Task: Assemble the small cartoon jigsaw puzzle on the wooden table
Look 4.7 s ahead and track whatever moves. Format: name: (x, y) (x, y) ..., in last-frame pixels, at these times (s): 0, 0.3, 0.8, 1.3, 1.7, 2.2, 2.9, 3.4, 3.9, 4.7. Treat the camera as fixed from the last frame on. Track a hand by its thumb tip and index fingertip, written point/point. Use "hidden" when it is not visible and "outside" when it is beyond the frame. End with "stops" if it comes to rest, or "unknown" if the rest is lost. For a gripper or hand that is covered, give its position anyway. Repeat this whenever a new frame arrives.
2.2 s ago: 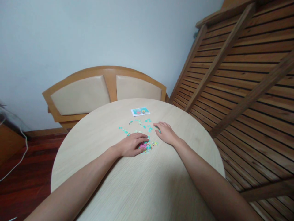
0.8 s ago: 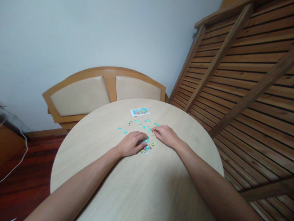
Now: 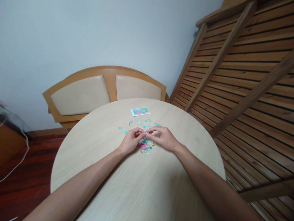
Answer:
yellow jigsaw piece: (147, 134) (148, 135) (148, 135) (148, 136) (148, 137) (150, 140) (151, 141) (150, 141) (149, 142) (148, 140)
left hand: (147, 134)/(145, 135) (149, 136)/(149, 135) (148, 136)/(148, 134) (149, 138)/(146, 137) (150, 140)/(146, 137) (150, 141)/(149, 140) (147, 144)/(148, 142) (146, 147)/(148, 143) stops
right hand: (148, 136)/(146, 133) (150, 136)/(148, 137) (150, 137)/(149, 137) (151, 135)/(148, 134) (151, 134)/(147, 134) (151, 142)/(148, 138) (152, 141)/(148, 141) (150, 139)/(147, 141) (149, 141)/(146, 142) (148, 140)/(145, 139)

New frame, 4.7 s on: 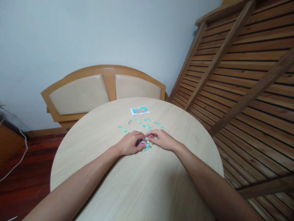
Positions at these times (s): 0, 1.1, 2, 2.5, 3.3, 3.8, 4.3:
yellow jigsaw piece: (147, 139) (148, 138) (146, 138) (147, 137) (151, 144) stops
left hand: (145, 146)/(146, 143) (148, 141)/(147, 141) (148, 135)/(145, 137) (148, 136)/(146, 135) (148, 146)/(149, 143) (147, 148)/(149, 146) (147, 148)/(149, 145)
right hand: (148, 139)/(144, 138) (148, 135)/(147, 136) (147, 142)/(146, 137) (148, 139)/(146, 137) (154, 144)/(150, 144) stops

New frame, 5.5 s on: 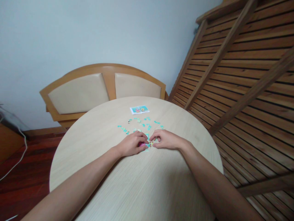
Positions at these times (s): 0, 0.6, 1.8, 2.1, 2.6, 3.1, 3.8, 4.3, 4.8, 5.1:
yellow cartoon-face jigsaw piece: (152, 144) (152, 142) (153, 140) (153, 140) (153, 140) (155, 138) (158, 139) (158, 140) (158, 143) (157, 144)
left hand: (148, 147)/(149, 146) (148, 147)/(149, 145) (148, 147)/(149, 145) (147, 146)/(149, 145) (148, 146)/(150, 144) (152, 153)/(154, 142) (153, 157)/(156, 145) (152, 158)/(156, 144) (152, 156)/(156, 143) (151, 155)/(155, 142)
right hand: (154, 145)/(150, 142) (157, 142)/(151, 141) (152, 135)/(151, 136) (152, 134)/(150, 136) (152, 135)/(149, 136) (156, 135)/(151, 137) (159, 137)/(159, 140) (160, 142)/(157, 139) (158, 143)/(161, 144) (158, 146)/(158, 143)

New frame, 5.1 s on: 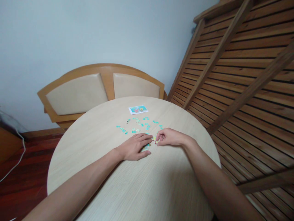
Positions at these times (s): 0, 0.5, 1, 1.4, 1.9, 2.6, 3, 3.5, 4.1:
left hand: (150, 154)/(154, 142) (150, 154)/(155, 141) (151, 155)/(156, 143) (150, 154)/(155, 142) (147, 151)/(150, 146) stops
right hand: (158, 146)/(157, 143) (156, 145)/(154, 142) (156, 144)/(154, 142) (156, 144)/(153, 140) (155, 147)/(151, 138) (155, 148)/(151, 138) (156, 146)/(151, 140) stops

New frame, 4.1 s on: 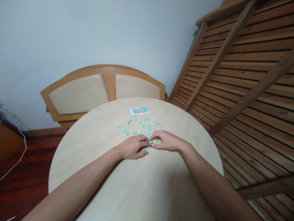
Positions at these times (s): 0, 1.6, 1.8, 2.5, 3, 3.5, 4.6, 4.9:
jigsaw piece with black marking: (129, 122) hidden hidden (134, 134) (145, 138) (154, 145) (153, 149) (154, 149)
left hand: (148, 153)/(151, 148) (132, 134)/(134, 134) (128, 135)/(132, 133) (131, 135)/(135, 134) (143, 138)/(144, 132) (146, 150)/(152, 148) (137, 137)/(139, 138) (124, 136)/(123, 137)
right hand: (153, 146)/(150, 143) (153, 139)/(151, 138) (153, 139)/(151, 138) (153, 139)/(151, 138) (147, 140)/(144, 138) (156, 146)/(154, 144) (153, 148)/(153, 148) (155, 143)/(153, 142)

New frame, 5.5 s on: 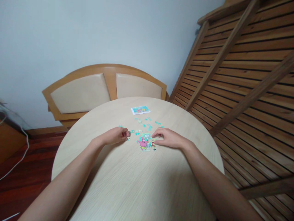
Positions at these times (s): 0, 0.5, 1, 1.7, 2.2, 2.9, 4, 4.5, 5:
turquoise and yellow jigsaw piece: (129, 137) (142, 138) (148, 139) (152, 142) (152, 145) (152, 144) (157, 143) stops
left hand: (126, 139)/(128, 139) (142, 139)/(141, 141) (150, 139)/(147, 142) (148, 144)/(148, 144) (147, 151)/(149, 147) (147, 151)/(149, 147) (148, 155)/(153, 146) stops
right hand: (154, 143)/(152, 139) (150, 141)/(149, 139) (149, 141)/(149, 142) (154, 143)/(152, 142) (153, 147)/(152, 146) (154, 145)/(153, 145) (158, 146)/(158, 144) (163, 144)/(158, 144) (158, 144)/(156, 143)

